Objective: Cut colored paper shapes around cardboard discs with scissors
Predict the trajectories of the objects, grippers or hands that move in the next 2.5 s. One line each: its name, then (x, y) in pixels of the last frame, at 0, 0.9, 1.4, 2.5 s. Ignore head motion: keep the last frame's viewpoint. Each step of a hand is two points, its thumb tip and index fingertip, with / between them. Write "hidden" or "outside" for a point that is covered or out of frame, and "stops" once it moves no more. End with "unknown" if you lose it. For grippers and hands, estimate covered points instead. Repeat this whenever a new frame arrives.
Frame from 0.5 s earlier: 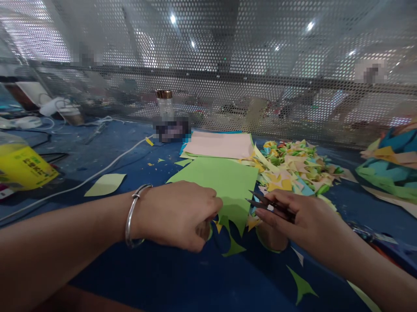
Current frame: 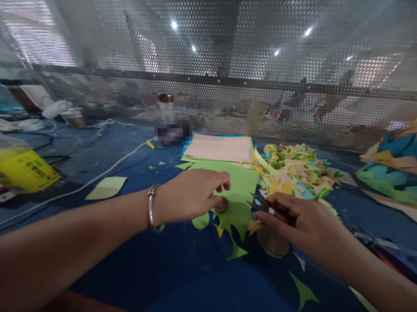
small dark scissors: (268, 208) (284, 186) (278, 198) (277, 189)
left hand: (221, 198)/(226, 194) (291, 258)/(289, 246) (230, 190)/(236, 187) (276, 248)/(265, 229)
right hand: (256, 212)/(272, 223) (274, 194)/(274, 197) (261, 200)/(269, 208) (268, 196)/(270, 202)

